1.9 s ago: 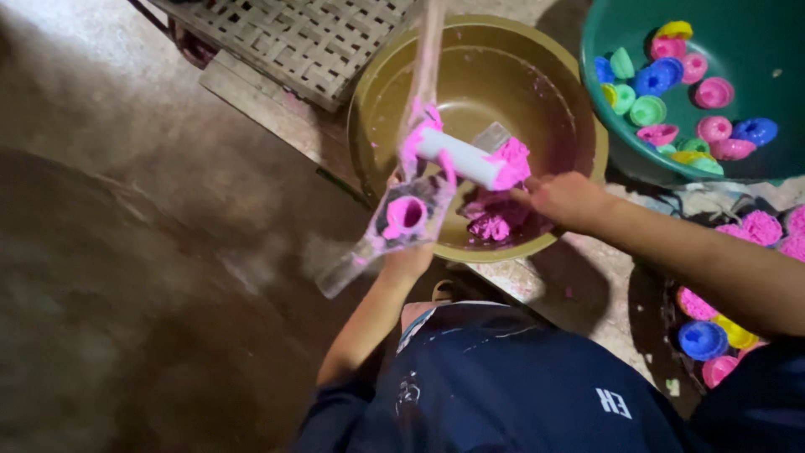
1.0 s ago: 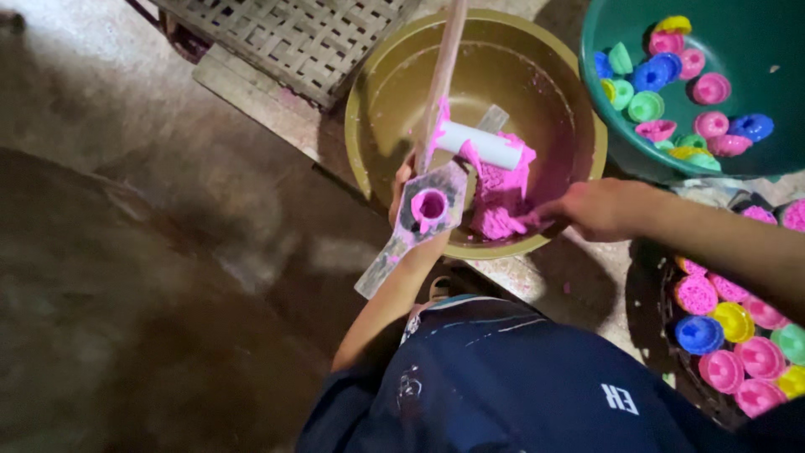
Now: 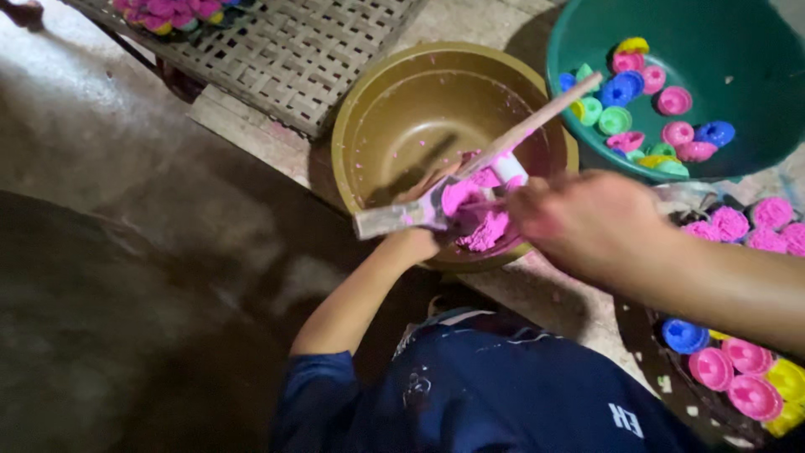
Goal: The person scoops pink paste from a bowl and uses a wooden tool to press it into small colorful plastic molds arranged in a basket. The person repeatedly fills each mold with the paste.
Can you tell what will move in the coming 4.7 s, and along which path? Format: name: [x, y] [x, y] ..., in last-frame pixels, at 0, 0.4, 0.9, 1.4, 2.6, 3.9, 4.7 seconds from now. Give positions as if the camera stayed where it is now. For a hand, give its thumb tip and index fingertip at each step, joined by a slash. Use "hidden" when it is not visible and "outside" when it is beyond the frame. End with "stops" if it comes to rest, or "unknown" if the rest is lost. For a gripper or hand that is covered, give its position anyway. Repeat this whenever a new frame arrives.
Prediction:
wooden press base with brass tube: [453, 204] [425, 205] [392, 178] [415, 165] [725, 340] outside [777, 341]
wooden press handle with white plunger: [491, 155] [455, 150] [398, 118] [395, 80] outside outside outside
paste-coated wooden spatula: [501, 203] [506, 201] [496, 171] [476, 158] [529, 177] stops
left hand: [463, 215]/[473, 189] [429, 200]/[433, 166] [434, 176]/[404, 137] [433, 166]/[407, 112] [733, 368]/[742, 334] [670, 314]/[671, 310] [790, 242]/outside
right hand: [543, 221]/[522, 197] [571, 217]/[539, 187] [551, 210]/[534, 182] [502, 193]/[492, 169] outside outside outside/[794, 396]

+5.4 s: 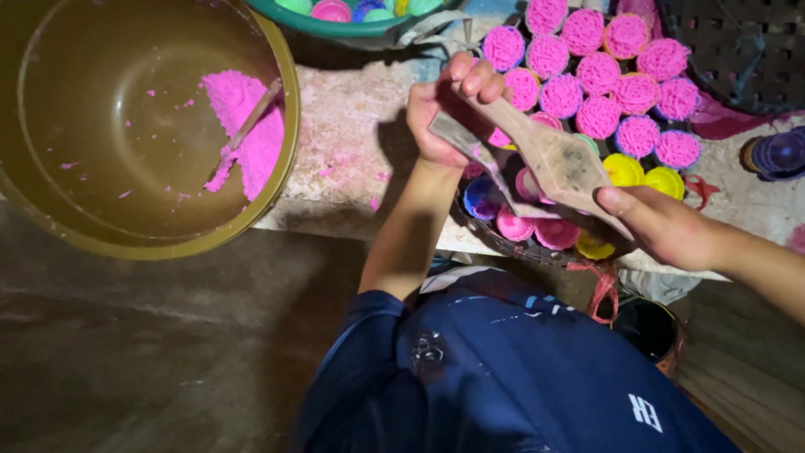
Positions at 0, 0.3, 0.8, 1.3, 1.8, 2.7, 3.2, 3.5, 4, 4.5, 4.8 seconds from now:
wooden press base with brass tube: [516, 189] [508, 194] [512, 190] [532, 183] [531, 166] [534, 161] [524, 158] [532, 142] [538, 147] [556, 145] [589, 115]
wooden press handle with white plunger: [563, 170] [551, 177] [553, 170] [571, 161] [576, 164] [554, 137] [544, 136] [550, 122] [555, 128] [576, 127] [618, 106]
left hand: [428, 88]/[451, 81] [424, 81]/[452, 82] [427, 71]/[459, 72] [437, 55]/[465, 57] [475, 174]/[479, 144] [438, 56]/[461, 79] [434, 52]/[451, 74] [445, 45]/[459, 66] [456, 42]/[468, 61] [482, 75]/[519, 88] [495, 177]/[488, 116]
right hand: [603, 193]/[586, 219] [587, 205]/[567, 228] [590, 197]/[563, 219] [598, 188]/[585, 214] [612, 201]/[578, 190] [590, 153]/[596, 192] [574, 154]/[580, 189] [580, 144]/[587, 166] [588, 144]/[597, 177] [608, 152]/[610, 180] [639, 142]/[625, 165]

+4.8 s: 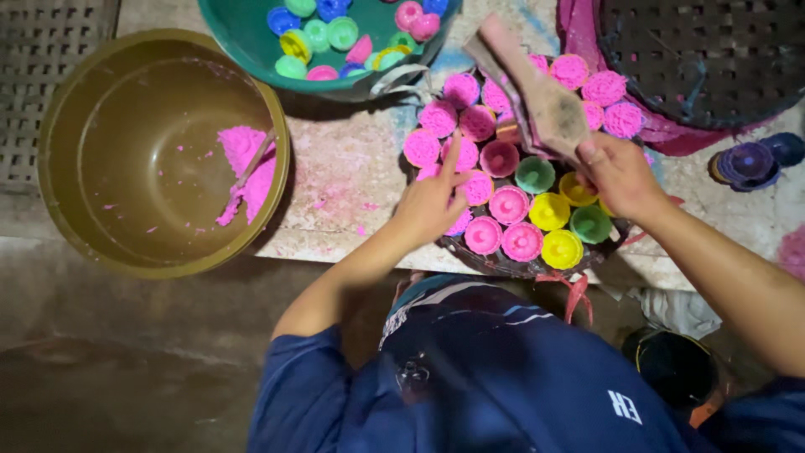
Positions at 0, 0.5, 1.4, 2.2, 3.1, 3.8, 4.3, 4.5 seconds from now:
wooden press base with brass tube: [535, 128] [438, 359] [8, 389] [58, 319] [36, 304] [84, 280] [54, 289] [63, 284]
wooden press handle with white plunger: [558, 118] [529, 372] [52, 400] outside outside [59, 211] [26, 217] [52, 216]
paste-coated wooden spatula: [253, 166] [253, 166] [253, 166] hidden [179, 227] [126, 251] [122, 233] [107, 260]
left hand: [459, 190]/[447, 137] [552, 397]/[575, 371] [21, 426]/[64, 392] [68, 277]/[45, 268] [30, 267]/outside [99, 276]/[69, 242] [72, 280]/[28, 241] [95, 289]/[43, 245]
right hand: [580, 147]/[577, 171] [565, 388]/[589, 295] [80, 266]/[42, 278] [166, 168]/[178, 165] [47, 279]/[83, 265] [32, 309]/[12, 292] [42, 274]/[13, 260] [7, 308]/outside

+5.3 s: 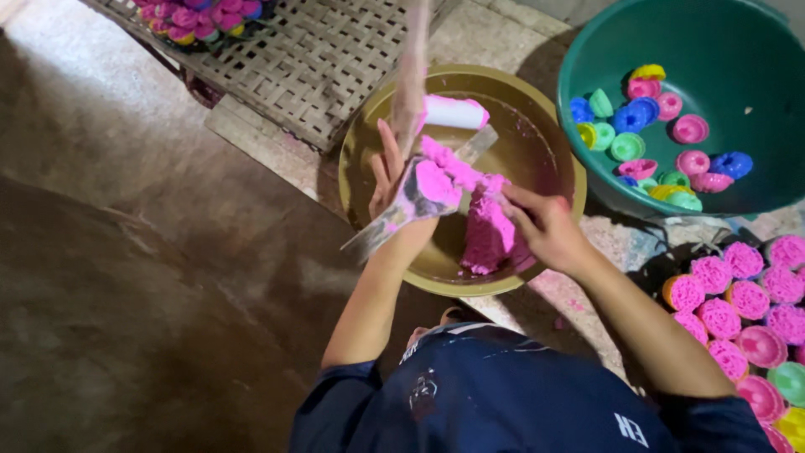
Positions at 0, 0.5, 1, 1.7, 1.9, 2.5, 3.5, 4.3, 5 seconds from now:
wooden press base with brass tube: [428, 186] [372, 155] [638, 314] outside outside outside outside [804, 369] outside
wooden press handle with white plunger: [409, 107] [384, 96] outside outside outside outside outside outside outside
paste-coated wooden spatula: [481, 182] [494, 237] [504, 224] [516, 207] stops
left hand: [440, 190]/[414, 143] [405, 169]/[404, 152] [655, 355]/[674, 327] outside outside [773, 257]/outside [793, 247]/outside [784, 266]/outside outside
right hand: [505, 212]/[499, 190] [510, 242]/[504, 227] outside outside outside outside outside outside outside

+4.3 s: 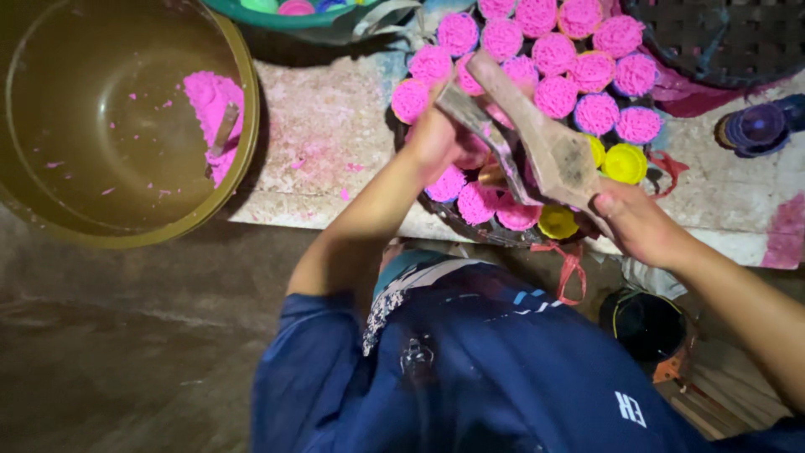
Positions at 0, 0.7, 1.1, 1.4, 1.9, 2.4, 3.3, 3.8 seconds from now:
wooden press base with brass tube: [518, 170] [543, 186] [531, 165] [524, 157] [533, 149] [534, 149] [580, 116] [462, 428]
wooden press handle with white plunger: [562, 161] [578, 165] [556, 146] [545, 141] [552, 130] [552, 132] [612, 109] [534, 443]
left hand: [459, 73]/[517, 98] [450, 60]/[510, 48] [445, 51]/[466, 80] [443, 45]/[463, 73] [460, 42]/[472, 65] [464, 43]/[475, 66] [479, 193]/[493, 136] outside/[562, 434]
right hand: [599, 195]/[568, 202] [619, 188]/[594, 232] [596, 165]/[604, 206] [583, 163]/[587, 187] [586, 154]/[590, 176] [589, 152]/[593, 173] [646, 140]/[634, 162] [564, 411]/[563, 352]

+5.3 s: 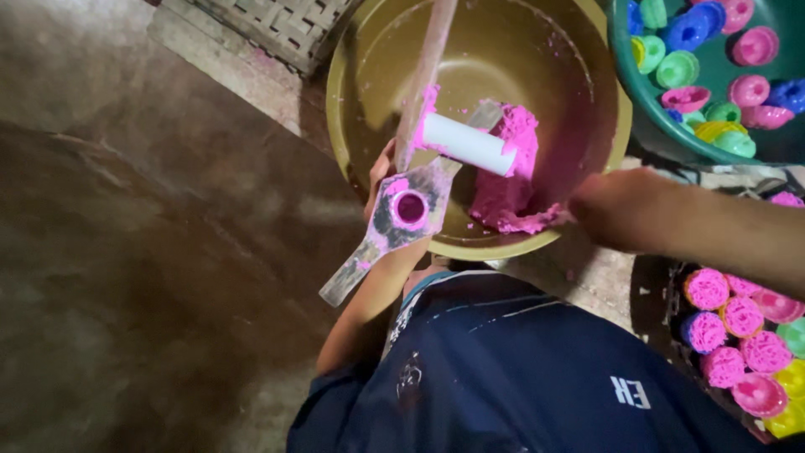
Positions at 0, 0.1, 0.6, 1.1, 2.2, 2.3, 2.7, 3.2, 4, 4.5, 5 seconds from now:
wooden press base with brass tube: [409, 208] [414, 207] [381, 171] [421, 174] [442, 184] [464, 175] [418, 163] [429, 173] [399, 126] [367, 92] [598, 239]
wooden press handle with white plunger: [413, 126] [421, 126] [385, 83] [425, 95] [481, 121] [498, 115] [443, 91] [470, 98] [392, 35] [355, 18] outside
paste-coated wooden spatula: [553, 216] [539, 216] [511, 181] hidden [523, 189] [500, 179] [524, 158] [519, 166] [475, 178] [491, 181] [576, 175]
left hand: [443, 178]/[411, 150] [444, 179]/[403, 146] [425, 145]/[388, 123] [452, 150]/[409, 121] [456, 193]/[461, 144] [466, 195]/[473, 144] [448, 168]/[437, 136] [459, 174]/[459, 148] [425, 115]/[405, 74] [394, 96]/[364, 59] [611, 290]/[642, 253]
right hand: [591, 215]/[586, 219] [561, 221]/[566, 224] [549, 197]/[544, 183] [532, 211]/[538, 203] [612, 219]/[600, 199] [550, 209]/[539, 191] [626, 186]/[598, 164] [594, 177]/[563, 160] [508, 211]/[493, 178] [517, 205]/[506, 182] outside

